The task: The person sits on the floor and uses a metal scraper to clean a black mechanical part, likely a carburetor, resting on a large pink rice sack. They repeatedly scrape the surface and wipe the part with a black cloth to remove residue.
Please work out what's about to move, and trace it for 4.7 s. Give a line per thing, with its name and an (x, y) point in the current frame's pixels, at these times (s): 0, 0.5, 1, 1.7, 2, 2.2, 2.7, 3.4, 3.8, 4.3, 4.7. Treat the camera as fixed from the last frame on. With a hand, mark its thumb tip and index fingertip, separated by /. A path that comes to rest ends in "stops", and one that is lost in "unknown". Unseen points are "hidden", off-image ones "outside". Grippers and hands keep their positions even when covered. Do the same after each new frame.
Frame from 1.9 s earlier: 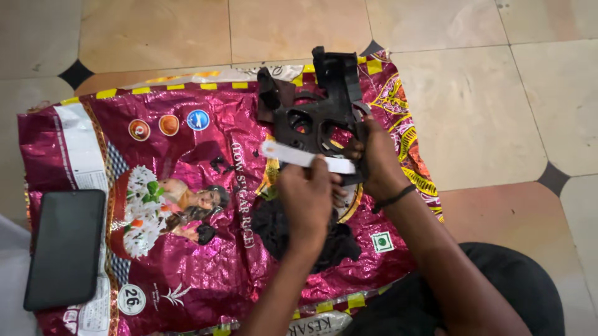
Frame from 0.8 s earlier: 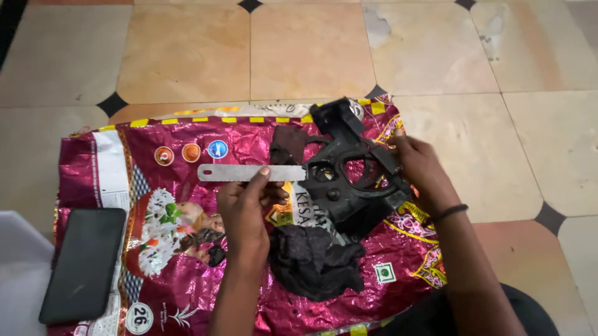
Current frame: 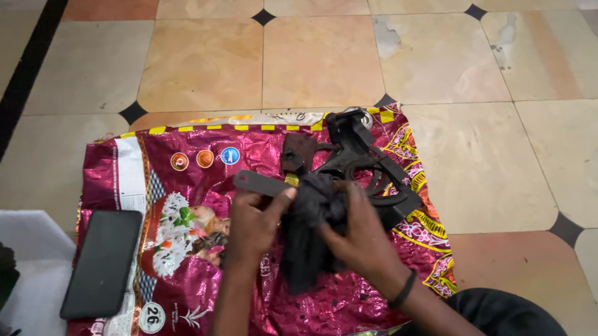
black mechanical part: (360, 171) (360, 171) (360, 171) (360, 171) (360, 171) (364, 178) (348, 179) (351, 173) (343, 174) (333, 172) (333, 173)
flat metal scraper: (271, 187) (170, 179) (245, 191) (220, 193) (255, 184) (303, 192) (323, 199) (321, 198) (323, 188) (317, 193) (317, 196)
black cloth: (310, 229) (338, 221) (314, 226) (282, 252) (290, 261) stops
left hand: (290, 192)/(290, 196) (184, 174)/(189, 178) (259, 192)/(261, 190) (222, 186)/(224, 189) (266, 183)/(269, 187) (312, 190)/(311, 205) (337, 197)/(334, 195) (333, 201)/(334, 196) (332, 188)/(332, 189) (328, 200)/(325, 199) (328, 198)/(327, 196)
right hand: (321, 222)/(335, 188) (353, 215)/(341, 194) (309, 232)/(316, 200) (276, 265)/(285, 219) (384, 165)/(382, 163) (403, 151)/(406, 155) (367, 166)/(370, 170) (367, 158)/(369, 165) (368, 155)/(373, 174) (372, 152)/(373, 166) (374, 153)/(372, 161)

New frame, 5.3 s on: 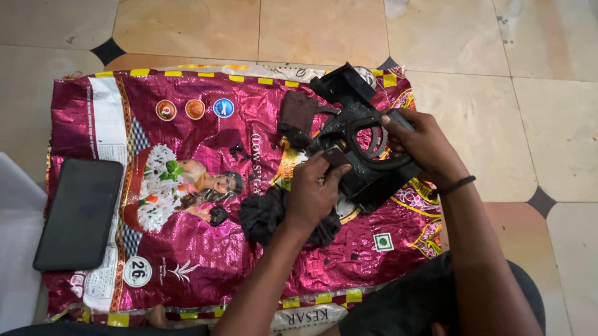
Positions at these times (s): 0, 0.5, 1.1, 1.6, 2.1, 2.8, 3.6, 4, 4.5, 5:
flat metal scraper: (335, 160) (351, 157) (325, 184) (333, 183) (334, 182) (303, 154) (305, 150) (290, 141) (317, 153) (330, 159)
left hand: (348, 167)/(346, 161) (359, 174)/(354, 165) (332, 179)/(329, 188) (350, 181)/(345, 180) (350, 180)/(344, 177) (317, 152)/(313, 149) (313, 145)/(317, 159) (298, 133)/(303, 143) (325, 150)/(321, 153) (335, 153)/(331, 151)
right hand: (383, 119)/(382, 131) (385, 120)/(383, 125) (393, 118)/(386, 131) (388, 122)/(389, 129) (384, 123)/(392, 129) (378, 126)/(386, 118) (374, 124)/(383, 116) (371, 125)/(383, 125) (369, 126)/(380, 128) (369, 123)/(381, 121)

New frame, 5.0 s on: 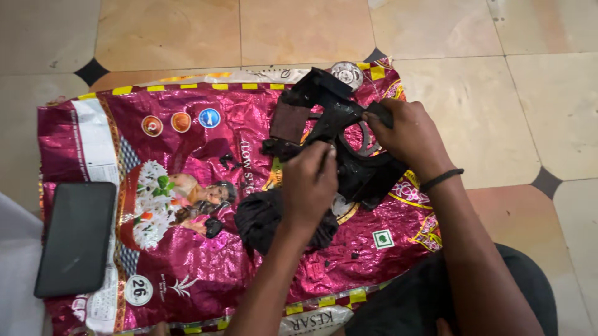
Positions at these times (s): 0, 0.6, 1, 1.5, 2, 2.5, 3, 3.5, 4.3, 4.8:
black mechanical part: (346, 138) (343, 141) (351, 155) (357, 162) (348, 153) (348, 153) (352, 162) (351, 192) (341, 186) (330, 191)
flat metal scraper: (327, 157) (314, 154) (303, 161) (329, 162) (336, 153) (299, 149) (291, 149) (302, 141) (218, 158) (226, 153)
left hand: (331, 150)/(327, 149) (322, 145)/(318, 145) (314, 152)/(310, 155) (337, 158)/(333, 156) (338, 151)/(334, 151) (304, 135)/(302, 138) (295, 132)/(293, 133) (314, 147)/(309, 152) (233, 159)/(235, 151) (237, 150)/(236, 139)
right hand: (366, 116)/(378, 113) (361, 120)/(375, 120) (371, 131)/(381, 128) (371, 137)/(380, 139) (362, 127)/(369, 124) (370, 130)/(378, 141) (377, 134)/(383, 138) (363, 155)/(370, 162) (316, 163)/(334, 106) (303, 159)/(321, 113)

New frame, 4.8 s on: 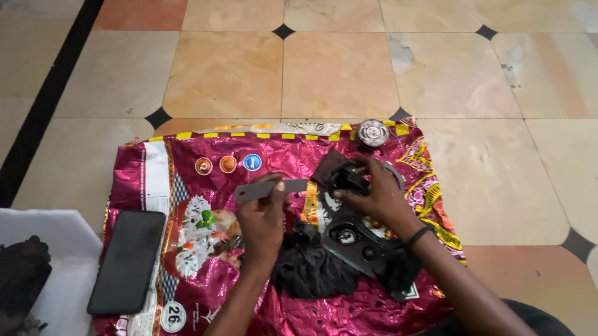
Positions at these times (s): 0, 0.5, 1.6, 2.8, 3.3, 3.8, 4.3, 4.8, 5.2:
black mechanical part: (363, 229) (369, 230) (374, 237) (365, 236) (365, 239) (370, 235) (383, 237) (397, 238) (388, 244)
flat metal scraper: (271, 189) (295, 198) (310, 203) (298, 188) (299, 181) (260, 176) (282, 196) (287, 196) (287, 196)
black cloth: (311, 267) (311, 267) (311, 267) (311, 267) (311, 267) (311, 267) (311, 267) (332, 277) (309, 288)
left hand: (281, 186)/(281, 177) (307, 194)/(311, 181) (313, 201)/(314, 188) (306, 187)/(307, 176) (302, 179)/(302, 174) (273, 175)/(274, 172) (279, 187)/(266, 194) (313, 285)/(317, 253) (285, 226)/(288, 203)
right hand: (337, 197)/(355, 156) (332, 193)/(337, 167) (331, 195)/(339, 164) (325, 194)/(332, 164) (329, 194)/(334, 165) (347, 190)/(352, 165) (376, 186)/(368, 170) (370, 194)/(356, 182) (341, 221)/(320, 183)

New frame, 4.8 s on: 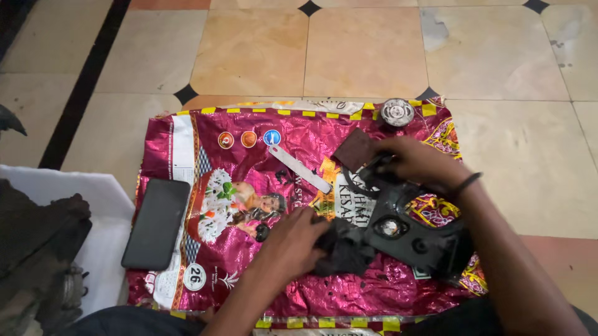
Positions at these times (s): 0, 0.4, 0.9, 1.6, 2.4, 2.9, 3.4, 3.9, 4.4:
black mechanical part: (406, 217) (397, 222) (402, 216) (396, 216) (402, 223) (391, 196) (390, 172) (374, 156) (371, 159)
flat metal scraper: (299, 168) (299, 168) (285, 154) (316, 193) (316, 183) (322, 193) (321, 202) (315, 186) (325, 206)
black cloth: (338, 248) (316, 259) stops
left hand: (319, 255)/(326, 226) (295, 197)/(300, 175) (286, 183)/(296, 171) (301, 207)/(301, 205) (305, 189)/(304, 182) (313, 194)/(317, 184) (319, 202)/(320, 195) (323, 194)/(322, 186) (327, 209)/(341, 200)
right hand: (382, 171)/(370, 159) (352, 198)/(333, 159) (339, 198)/(342, 156) (343, 204)/(335, 174) (445, 209)/(486, 185) (429, 182)/(442, 131) (446, 171)/(489, 141) (386, 162)/(395, 145) (376, 167)/(375, 151)

